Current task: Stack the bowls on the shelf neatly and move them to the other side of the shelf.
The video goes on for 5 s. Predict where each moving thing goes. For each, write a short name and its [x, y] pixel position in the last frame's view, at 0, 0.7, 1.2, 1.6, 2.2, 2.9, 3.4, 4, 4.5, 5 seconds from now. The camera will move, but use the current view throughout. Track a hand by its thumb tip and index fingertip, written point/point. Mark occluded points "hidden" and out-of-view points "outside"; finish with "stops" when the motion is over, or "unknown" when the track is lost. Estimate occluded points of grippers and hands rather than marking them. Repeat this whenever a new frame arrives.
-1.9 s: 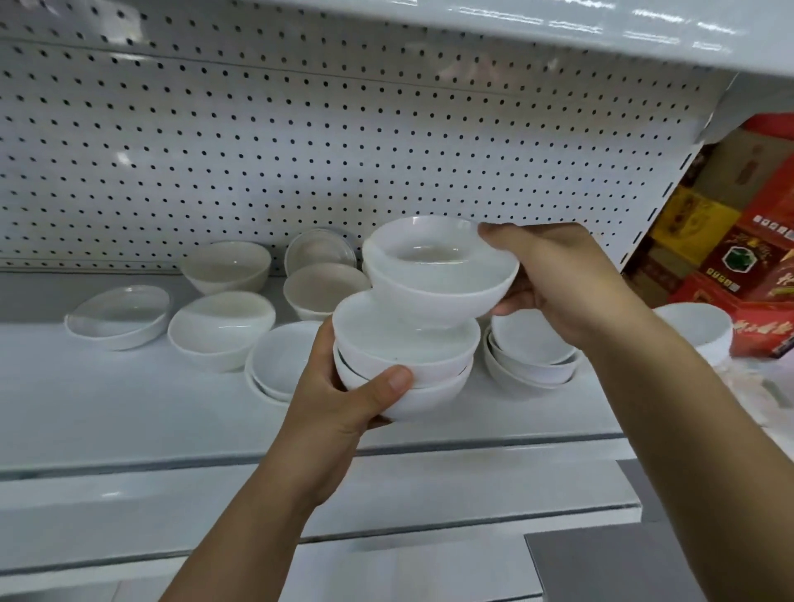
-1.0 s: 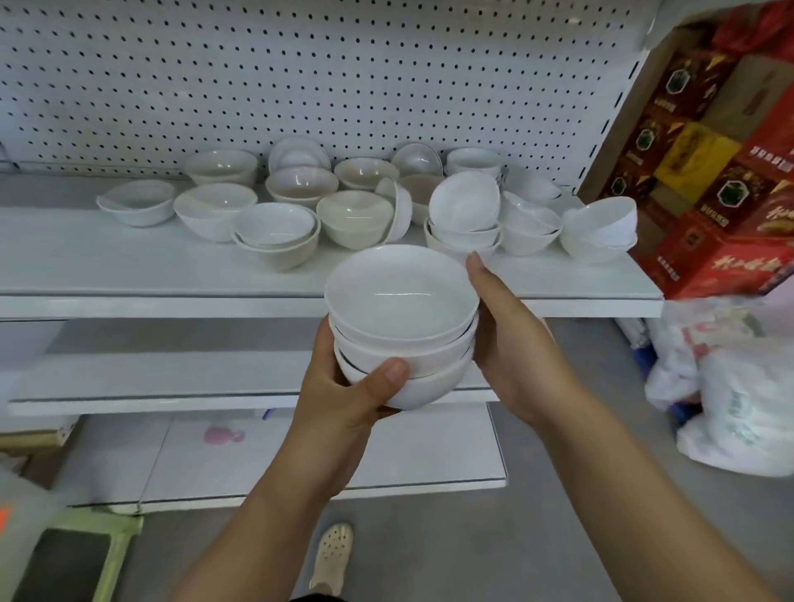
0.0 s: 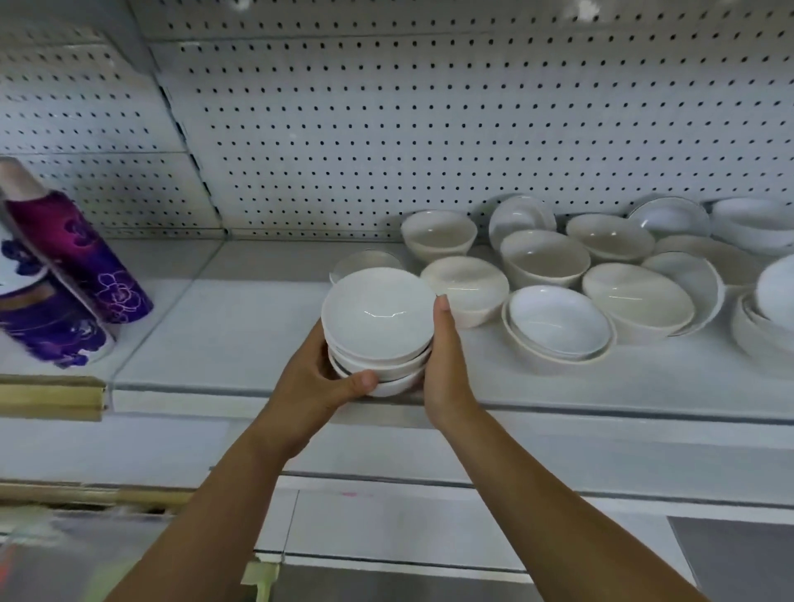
white ceramic bowl: [378, 317] [371, 309] [372, 312] [377, 315] [562, 388] hidden hidden hidden hidden hidden
pair of nested white bowls: [378, 372] [367, 363] [370, 364] [375, 368] [558, 464] hidden hidden hidden hidden hidden
left hand: [384, 376]/[361, 307] [378, 370]/[355, 308] [362, 363]/[339, 290] [359, 360]/[347, 291] [555, 467]/[512, 349] unknown
right hand: [433, 295]/[401, 293] [403, 303]/[408, 292] [392, 343]/[418, 297] [387, 392]/[414, 316] [575, 502]/[599, 385] unknown

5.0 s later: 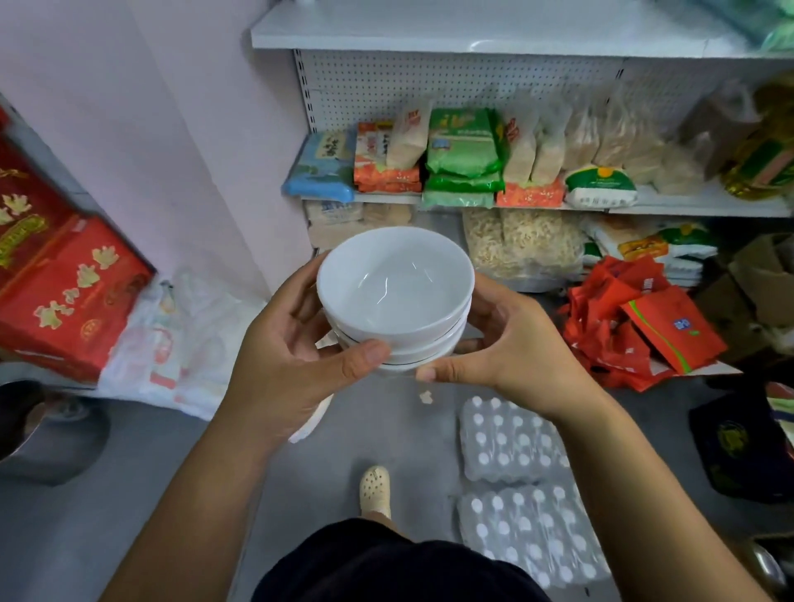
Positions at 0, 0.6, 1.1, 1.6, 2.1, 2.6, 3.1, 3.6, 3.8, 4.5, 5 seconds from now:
white ceramic bowl: [396, 285] [392, 74] [407, 4] outside outside outside outside outside outside outside hidden
pair of nested white bowls: [398, 351] [391, 127] [409, 49] outside outside outside outside outside outside outside hidden
left hand: [378, 356]/[348, 259] [381, 134]/[369, 99] [401, 53]/[379, 32] outside outside outside [337, 6]/outside [336, 12]/[321, 10] [338, 11]/[324, 15] [329, 26]/[317, 13] [265, 178]/[236, 181]
right hand: [422, 376]/[430, 272] [406, 174]/[418, 126] [421, 83]/[421, 47] [365, 26]/outside [351, 4]/outside [353, 7]/outside outside outside outside [364, 13]/outside [290, 130]/[266, 116]

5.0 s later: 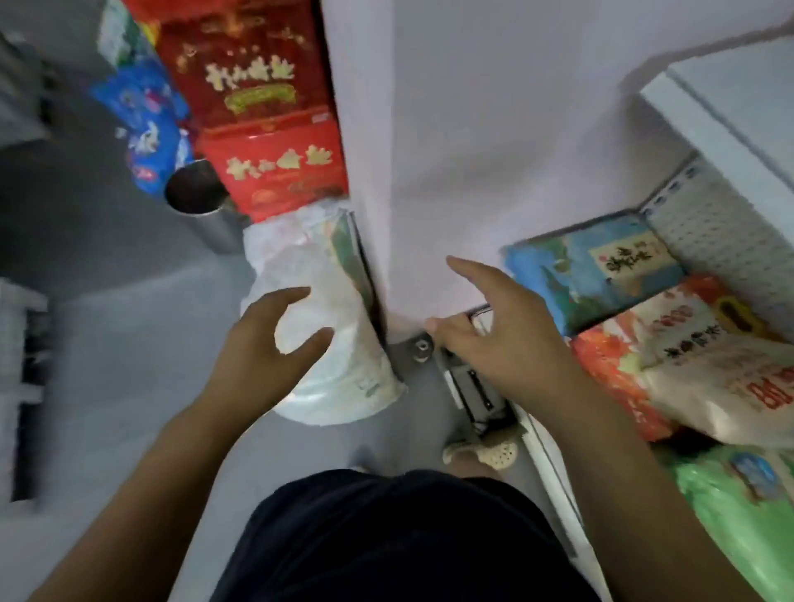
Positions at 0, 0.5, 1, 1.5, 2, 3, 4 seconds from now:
left hand: [331, 331]/[312, 289] outside outside outside unknown
right hand: [428, 320]/[444, 255] outside outside outside unknown

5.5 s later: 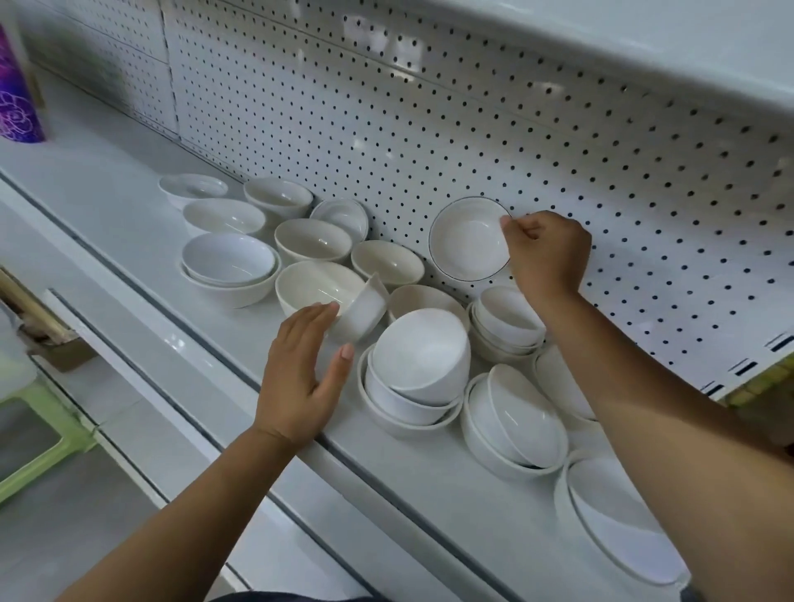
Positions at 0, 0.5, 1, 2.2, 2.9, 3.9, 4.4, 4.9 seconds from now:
small dark-rimmed white bowl: [470, 240] [345, 287] [237, 269] [226, 266] [222, 259] [215, 312] [205, 282] [79, 246]
small brown-rimmed white bowl: [361, 310] [361, 310] [361, 310] [357, 303] [359, 270] [272, 308] [258, 278] [128, 230]
left hand: [347, 339]/[337, 305] [375, 344]/[289, 251] [292, 321]/[212, 230] [260, 330]/[245, 242] [259, 326]/[244, 236] [240, 365]/[272, 273] [213, 283]/[265, 245] [86, 234]/[139, 204]
right hand: [509, 217]/[508, 234] [386, 248]/[396, 263] [327, 247]/[342, 247] [324, 332]/[374, 291] [324, 301]/[396, 242] [239, 325]/[330, 297] [235, 306]/[317, 278] [124, 256]/[205, 226]

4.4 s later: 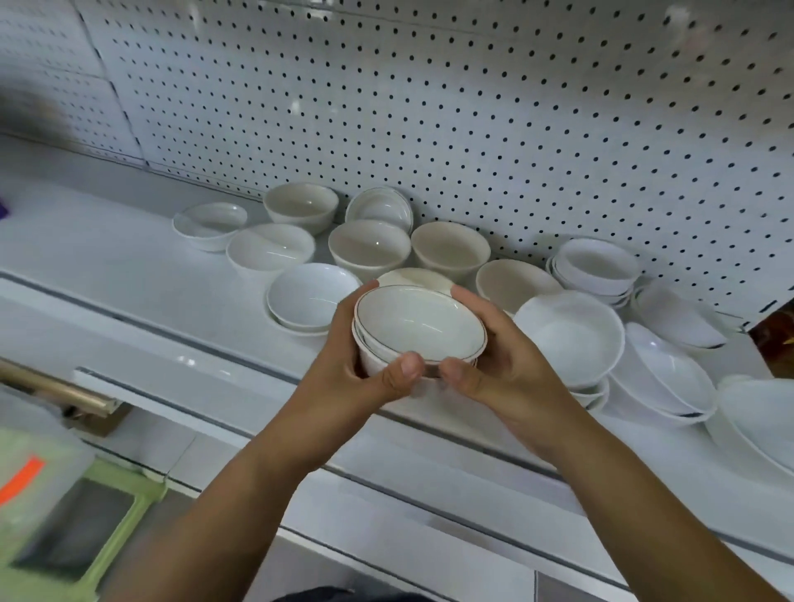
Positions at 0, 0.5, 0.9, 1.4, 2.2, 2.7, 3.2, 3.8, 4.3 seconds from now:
small dark-rimmed white bowl: [413, 360] [265, 360] [118, 290] [132, 283] [126, 282] [146, 276] [152, 283] [171, 277] [169, 278]
small brown-rimmed white bowl: [419, 325] [253, 317] [97, 257] [115, 254] [107, 254] [126, 249] [130, 267] [150, 260] [148, 261]
small thin-rimmed white bowl: [210, 225] [210, 225] [210, 225] [206, 221] [220, 216] [157, 204] [164, 250] [191, 245] [191, 245]
left hand: [425, 359]/[393, 283] [255, 345]/[236, 277] [131, 305]/[99, 233] [154, 307]/[121, 236] [134, 300]/[116, 240] [146, 290]/[140, 233] [145, 284]/[152, 234] [163, 267]/[188, 223] [159, 264]/[187, 225]
right hand: [437, 370]/[444, 297] [291, 352]/[308, 277] [218, 191]/[225, 197] [212, 233]/[220, 227] [218, 209]/[221, 207] [166, 211]/[159, 200] [170, 259]/[165, 258] [270, 185]/[269, 182] [373, 197]/[384, 211]

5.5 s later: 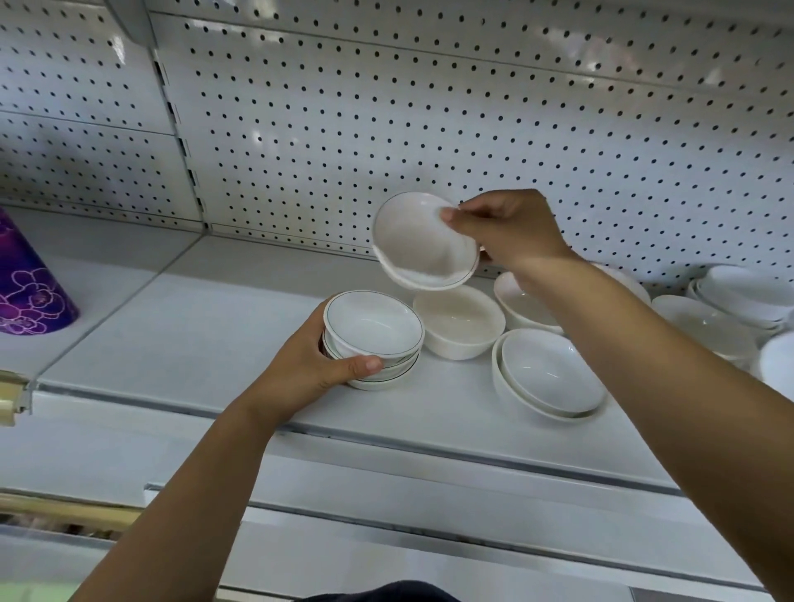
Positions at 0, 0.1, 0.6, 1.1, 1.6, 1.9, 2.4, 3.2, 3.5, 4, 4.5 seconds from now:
small dark-rimmed white bowl: [373, 374] [373, 373] [375, 376] [371, 377] [374, 377] [371, 385] [381, 416] outside outside hidden hidden
small brown-rimmed white bowl: [372, 361] [372, 362] [374, 364] [371, 367] [374, 367] [371, 376] [381, 406] outside outside hidden hidden
small thin-rimmed white bowl: [373, 326] [373, 329] [374, 349] [372, 353] [375, 354] [371, 364] [382, 393] outside outside hidden hidden
small thin-rimmed white bowl: [424, 241] [400, 262] [377, 313] [373, 314] [377, 314] [374, 320] [385, 343] outside outside hidden hidden
left hand: [379, 366]/[364, 303] [378, 368]/[364, 305] [368, 363]/[353, 295] [368, 364]/[350, 297] [348, 326]/[347, 298] [344, 347]/[336, 309] [352, 380]/[335, 332] outside outside unknown
right hand: [444, 214]/[450, 218] [420, 238]/[426, 235] [412, 294]/[419, 294] [426, 291]/[421, 310] [376, 391]/[410, 332] [377, 396]/[412, 330] [389, 428]/[424, 346] outside outside unknown

